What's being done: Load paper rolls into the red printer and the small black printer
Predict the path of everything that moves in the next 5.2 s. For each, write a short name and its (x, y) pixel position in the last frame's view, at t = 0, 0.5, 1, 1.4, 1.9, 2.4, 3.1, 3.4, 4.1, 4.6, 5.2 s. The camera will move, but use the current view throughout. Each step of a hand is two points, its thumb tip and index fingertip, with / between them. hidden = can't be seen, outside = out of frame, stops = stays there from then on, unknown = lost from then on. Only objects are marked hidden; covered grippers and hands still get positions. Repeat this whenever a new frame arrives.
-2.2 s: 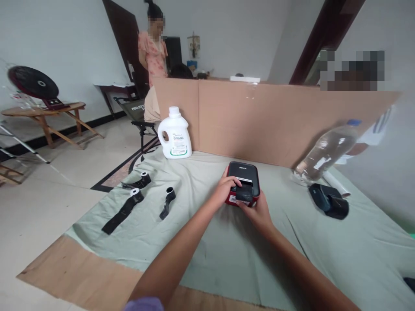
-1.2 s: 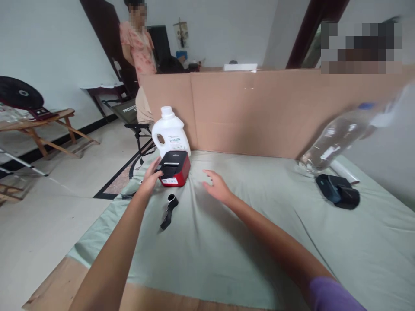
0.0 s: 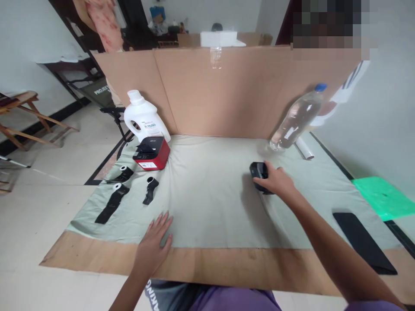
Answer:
small black printer: (261, 176) (222, 181) (222, 185) (223, 184) (222, 184) (223, 184) (223, 184) (223, 184) (223, 182) stops
black paper roll with white core: hidden hidden hidden hidden hidden hidden hidden hidden hidden (224, 170) (114, 188)
left hand: (168, 234)/(173, 219) (168, 235)/(173, 219) (183, 214)/(186, 204) (211, 187)/(215, 175) (210, 187)/(214, 178) (207, 186)/(213, 177) (206, 187)/(214, 178) (213, 183)/(215, 176) (216, 185)/(215, 175) (214, 182)/(215, 174) (212, 183)/(215, 175)
right hand: (255, 176)/(266, 162) (213, 183)/(225, 169) (230, 179)/(232, 171) (233, 181)/(230, 173) (232, 183)/(230, 174) (230, 184)/(230, 174) (231, 183)/(229, 174) (233, 181)/(230, 174) (226, 169)/(225, 169) (224, 171)/(227, 169) (108, 183)/(121, 180)

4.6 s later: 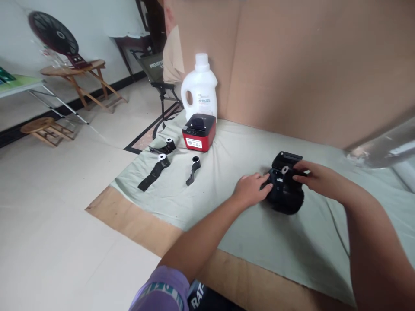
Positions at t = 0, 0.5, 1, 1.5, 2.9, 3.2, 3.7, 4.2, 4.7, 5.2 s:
black paper roll with white core: (163, 160) (163, 160) (163, 160) (163, 160) (273, 174) (279, 181) (281, 178) (283, 176) (282, 178) (280, 178)
black paper roll with white core: (287, 174) (175, 157) (176, 166) (180, 159) stops
left hand: (273, 185)/(270, 175) (268, 185)/(270, 176) (268, 185)/(271, 177) (269, 185)/(271, 176) (268, 179)/(268, 175) (281, 180)/(276, 172) (278, 184)/(271, 170) (277, 189)/(278, 178) (269, 190)/(282, 187) (272, 198)/(288, 193)
right hand: (287, 174)/(292, 173) (165, 149)/(175, 150) (166, 153)/(171, 155) (167, 156)/(171, 151) (275, 179)/(275, 169) (290, 185)/(284, 176) (295, 184)/(284, 178) (291, 179)/(286, 173) (289, 181)/(283, 175) (286, 178)/(284, 175)

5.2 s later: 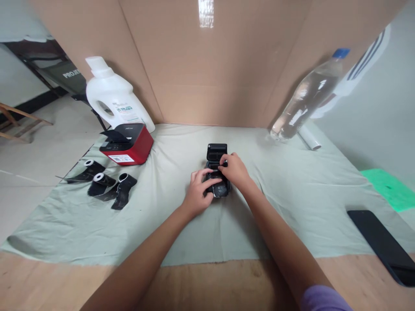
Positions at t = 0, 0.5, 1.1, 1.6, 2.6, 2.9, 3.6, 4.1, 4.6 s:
small black printer: (217, 175) (218, 174) (217, 178) (217, 178) (216, 178) (217, 179) (288, 153) (304, 155) (304, 156)
left hand: (209, 191)/(220, 181) (216, 193)/(224, 191) (203, 185)/(210, 169) (207, 173)/(207, 163) (209, 174)/(204, 164) (210, 172)/(204, 164) (291, 156)/(277, 143) (306, 155)/(298, 149) (251, 175)/(250, 163)
right hand: (221, 167)/(220, 164) (222, 153)/(227, 145) (224, 172)/(227, 165) (227, 174)/(219, 163) (226, 175)/(221, 160) (225, 194)/(224, 168) (284, 161)/(304, 147) (300, 162)/(336, 149) (315, 156)/(379, 138)

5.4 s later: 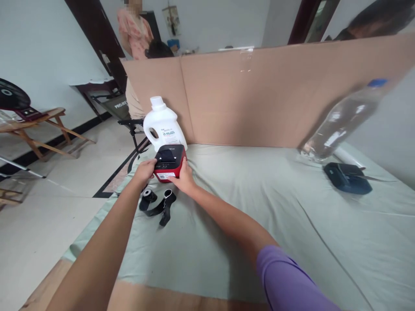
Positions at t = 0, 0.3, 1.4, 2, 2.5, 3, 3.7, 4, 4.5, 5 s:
red printer with black lid: (169, 163) (198, 159) (255, 184) (255, 185) (255, 185) (255, 185) (254, 182) stops
black paper roll with long tail: hidden hidden hidden hidden hidden (256, 172) (256, 172) (260, 178) (254, 182) (186, 172)
left hand: (156, 161)/(159, 164) (184, 159)/(188, 164) (243, 188)/(245, 179) (239, 184)/(236, 189) (245, 186)/(233, 189) (243, 187)/(234, 189) (241, 178)/(239, 177) (256, 178)/(255, 172) (253, 185)/(259, 184) (192, 169)/(189, 164)

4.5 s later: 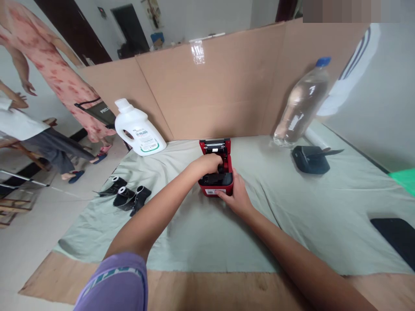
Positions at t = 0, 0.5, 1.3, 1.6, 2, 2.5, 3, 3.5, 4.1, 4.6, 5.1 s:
black paper roll with white core: (123, 194) (123, 194) (123, 194) (123, 194) (115, 192) (204, 171) (213, 156) (212, 164) (210, 170) hidden hidden
black paper roll with long tail: (217, 171) (143, 167) (100, 205) (99, 199) (100, 201) stops
left hand: (217, 173)/(220, 173) (146, 164)/(149, 160) (107, 200)/(106, 197) (103, 191)/(99, 184) (123, 188)/(120, 186) (206, 171)/(205, 170) (215, 178)/(210, 160) (215, 190)/(217, 177) (213, 186)/(216, 175) (214, 189)/(222, 178) (203, 170)/(205, 163)

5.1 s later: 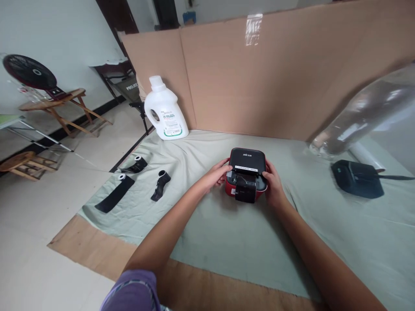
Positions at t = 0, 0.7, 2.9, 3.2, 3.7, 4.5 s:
red printer with black lid: (246, 174) (247, 174) (168, 144) stops
left hand: (232, 168)/(232, 160) (233, 169)/(232, 161) (157, 140)/(159, 140) (157, 140)/(159, 139) (248, 193)/(252, 182) (272, 216)/(275, 199)
right hand: (261, 172)/(260, 157) (262, 172)/(261, 159) (170, 158)/(179, 140) (177, 163)/(178, 149) (291, 190)/(288, 189) (342, 185)/(375, 187)

